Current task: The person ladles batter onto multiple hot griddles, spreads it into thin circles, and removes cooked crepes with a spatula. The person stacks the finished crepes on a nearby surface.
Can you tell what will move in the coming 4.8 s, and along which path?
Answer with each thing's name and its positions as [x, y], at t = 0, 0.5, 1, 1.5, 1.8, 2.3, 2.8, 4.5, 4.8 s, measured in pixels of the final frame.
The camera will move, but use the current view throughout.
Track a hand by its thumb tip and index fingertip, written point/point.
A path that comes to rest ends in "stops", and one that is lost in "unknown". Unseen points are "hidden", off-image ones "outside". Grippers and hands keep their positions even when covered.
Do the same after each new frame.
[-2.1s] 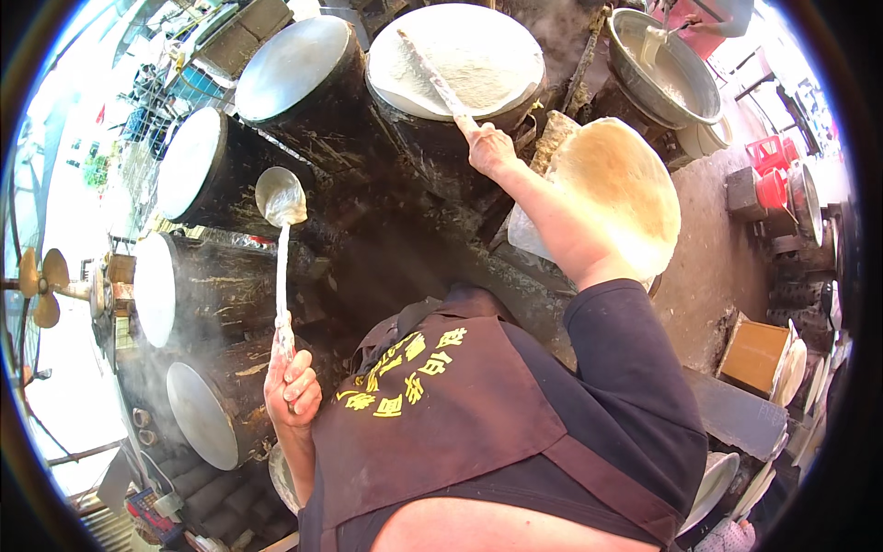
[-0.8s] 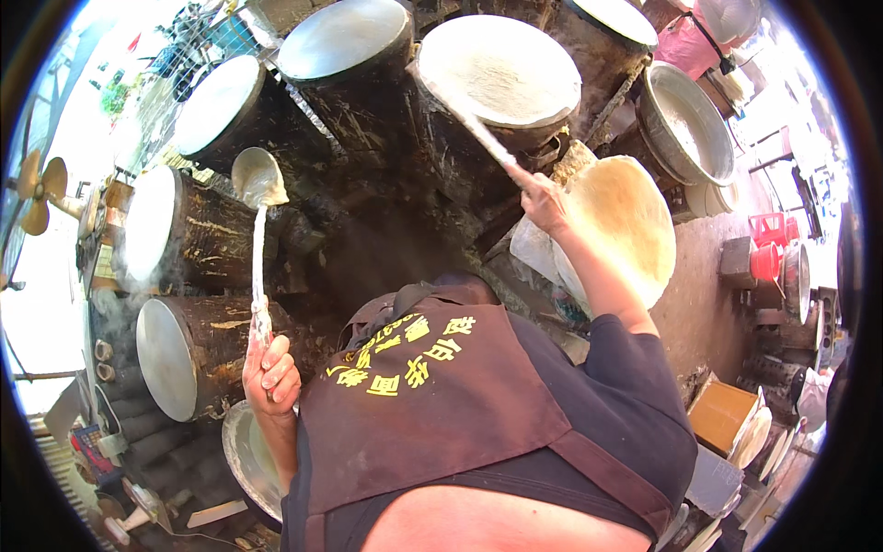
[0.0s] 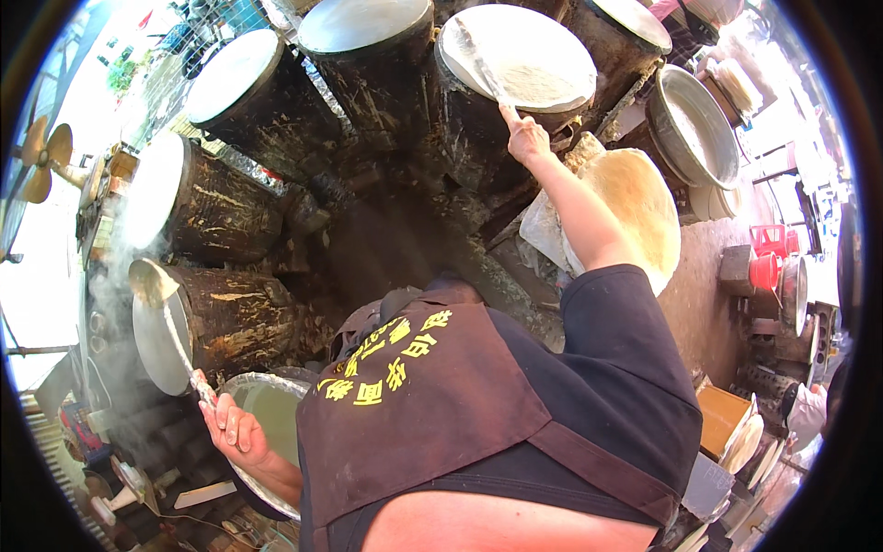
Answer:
long-handled metal ladle: [172, 328] [179, 426] [206, 438] [237, 457] [271, 445] [336, 424] [321, 415] [201, 426] [149, 312]
long flat wooden spatula: [486, 72] [546, 103] [513, 110] [543, 143] [404, 157] [297, 298] [289, 341] [205, 355] [158, 265]
left hand: [199, 405]/[199, 373] [209, 461]/[205, 441] [216, 456]/[225, 462] [250, 470]/[260, 477] [297, 457]/[298, 454] [376, 449]/[354, 445] [350, 434]/[332, 427] [227, 447]/[220, 434] [167, 322]/[170, 317]
right hand: [518, 134]/[502, 105] [556, 170]/[552, 134] [545, 188]/[531, 155] [541, 226]/[545, 191] [460, 251]/[456, 211] [372, 319]/[358, 302] [353, 327]/[332, 321] [242, 310]/[222, 320] [204, 232]/[185, 234]

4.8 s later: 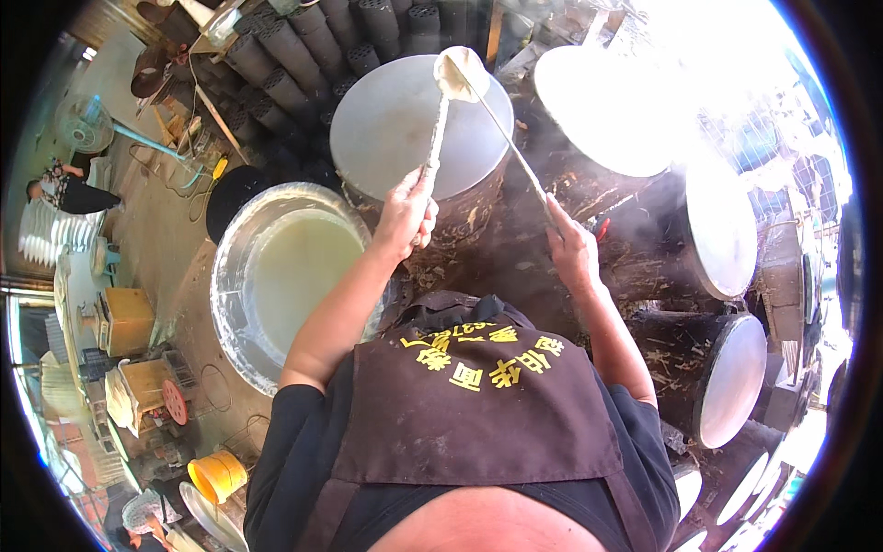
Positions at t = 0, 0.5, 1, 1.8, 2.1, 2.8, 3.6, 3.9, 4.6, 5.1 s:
long-handled metal ladle: [439, 131] [331, 7] [218, 167] [175, 280] [170, 291] [171, 312] [203, 314] [217, 314] [231, 320] [215, 313]
long flat wooden spatula: [508, 138] [497, 117] [469, 108] [446, 82] [426, 88] [458, 62] [442, 75] [457, 98] [443, 142] [451, 124]
left hand: [429, 178]/[433, 166] [336, 79]/[322, 54] [230, 268]/[242, 235] [201, 363]/[211, 331] [201, 370]/[209, 339] [230, 407]/[229, 367] [261, 409]/[262, 375] [276, 409]/[275, 376] [282, 404]/[285, 375] [273, 405]/[272, 367]
right hand: [554, 232]/[553, 197] [526, 201]/[528, 169] [498, 177]/[498, 150] [486, 133]/[472, 109] [472, 138]/[456, 116] [503, 96]/[487, 75] [501, 94]/[480, 80] [505, 107]/[481, 99] [526, 111]/[512, 108] [534, 107]/[520, 103]

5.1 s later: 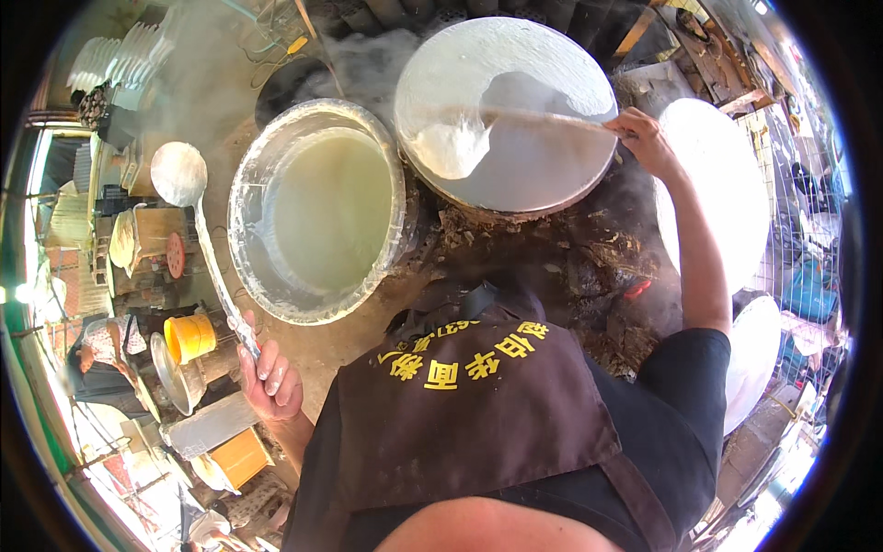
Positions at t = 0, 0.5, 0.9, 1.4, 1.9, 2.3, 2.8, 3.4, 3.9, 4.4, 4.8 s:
long-handled metal ladle: [208, 253] [225, 234] [210, 221] [244, 224] [253, 241] [262, 229] [276, 202] [285, 195] [296, 222] [303, 254] [345, 240]
long flat wooden spatula: [524, 115] [574, 113] [446, 179] [554, 184] [574, 162] [573, 119] [586, 72] [610, 112] [556, 112] [518, 112] [531, 124]
left hand: [239, 350]/[249, 313] [236, 322]/[255, 288] [212, 299]/[232, 267] [237, 299]/[260, 269] [248, 323]/[271, 288] [245, 320]/[278, 286] [248, 327]/[283, 287] [257, 338]/[288, 295] [266, 352]/[296, 308] [277, 379]/[305, 334] [303, 322]/[337, 296]
right hand: [623, 141]/[610, 130] [594, 240]/[604, 205] [458, 251]/[467, 222] [535, 267]/[550, 235] [582, 240]/[591, 213] [597, 194]/[598, 169] [603, 138]/[597, 116] [593, 188]/[599, 152] [569, 198]/[564, 163] [557, 187]/[541, 151] [589, 198]/[570, 163]

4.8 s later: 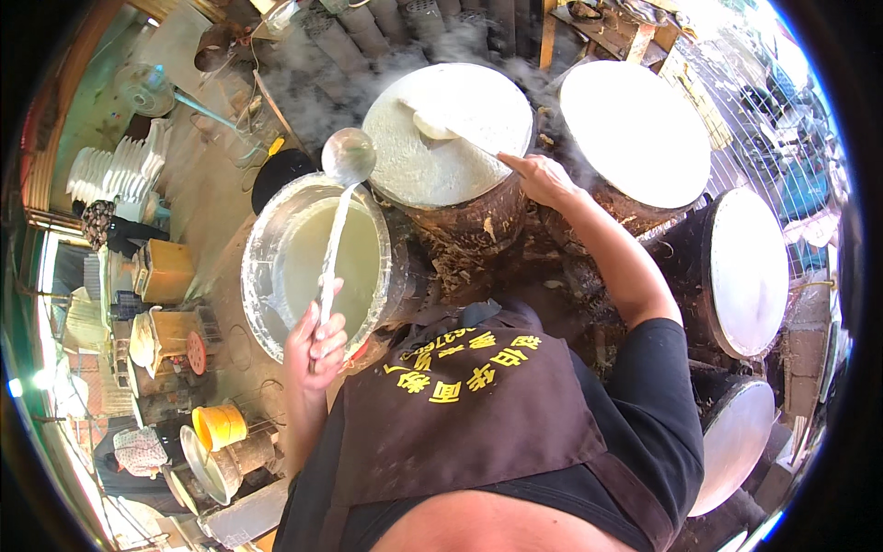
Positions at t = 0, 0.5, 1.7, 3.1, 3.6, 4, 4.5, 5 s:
long-handled metal ladle: [335, 235] [375, 159] [328, 308] [237, 322] [307, 296] [364, 214] [683, 289] [760, 317]
long flat wooden spatula: [462, 138] [467, 184] [421, 224] [413, 313] [360, 298] [424, 240] [674, 334] [753, 359]
left hand: [309, 304]/[336, 284] [374, 196]/[378, 198] [333, 343]/[328, 328] [266, 407]/[256, 380] [281, 359]/[291, 365] [302, 283]/[319, 258] [624, 298]/[644, 287] [730, 332]/[738, 321]
right hand: [529, 177]/[504, 157] [492, 262]/[494, 231] [465, 291]/[457, 257] [460, 368]/[448, 340] [415, 356]/[402, 326] [447, 343]/[455, 314] [611, 411]/[639, 401] [694, 402]/[718, 392]

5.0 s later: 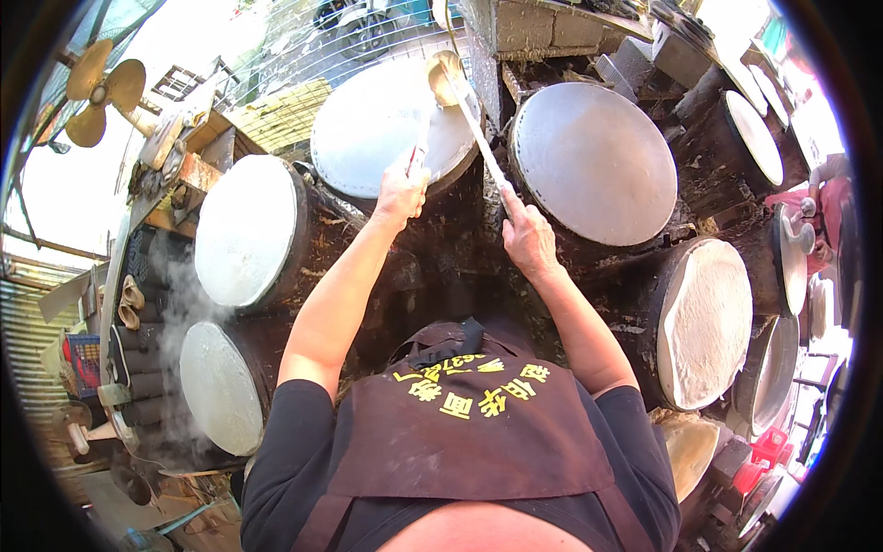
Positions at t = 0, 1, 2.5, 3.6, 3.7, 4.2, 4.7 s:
long-handled metal ladle: [425, 124] [210, 185] [194, 209] [178, 248] [181, 244] [179, 238] [178, 236]
long flat wooden spatula: [477, 134] [459, 117] [372, 108] [403, 88] [381, 95] [373, 134] [396, 144]
left hand: [429, 175]/[427, 156] [198, 286]/[217, 254] [212, 327]/[224, 291] [210, 361]/[221, 323] [210, 360]/[222, 319] stops
right hand: [509, 224]/[507, 188] [461, 176]/[466, 148] [409, 152]/[393, 132] [451, 111]/[433, 102] [442, 110]/[420, 102] [443, 119]/[432, 119] [476, 110]/[458, 114]

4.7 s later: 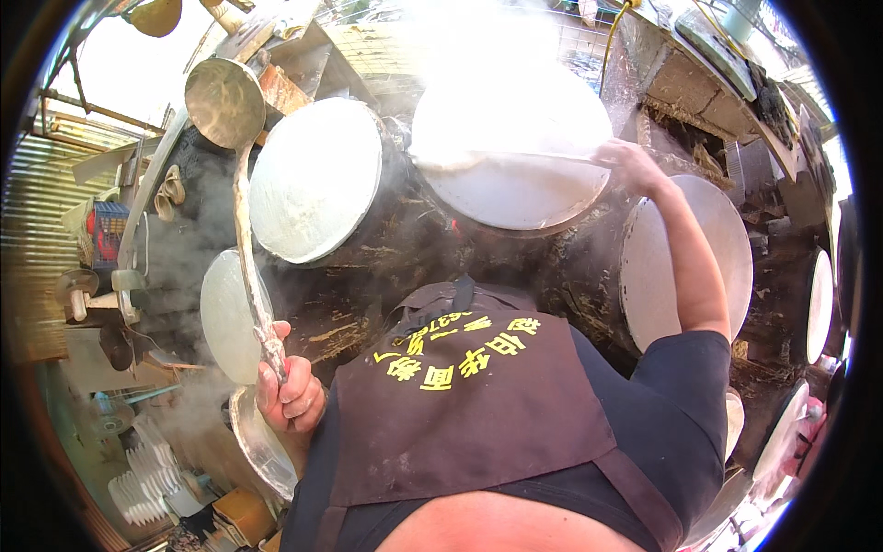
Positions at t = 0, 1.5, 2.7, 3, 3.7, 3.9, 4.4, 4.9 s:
long-handled metal ladle: [243, 214] [305, 182] [380, 200] [408, 188] [407, 184] [439, 175] [389, 175] [383, 196]
long flat wooden spatula: [517, 156] [497, 200] [541, 223] [598, 180] [618, 202] [602, 165] [590, 158] [591, 178]
left hand: [256, 364]/[279, 316] [271, 304]/[303, 262] [316, 333]/[356, 287] [328, 331]/[374, 285] [332, 325]/[376, 285] [350, 312]/[399, 276] [335, 325]/[373, 283] [323, 338]/[361, 299]
right hand: [613, 164]/[593, 158] [502, 260]/[507, 234] [562, 291]/[569, 265] [596, 242]/[606, 219] [594, 256]/[610, 229] [600, 199]/[604, 176] [589, 210]/[593, 185] [579, 236]/[588, 207]

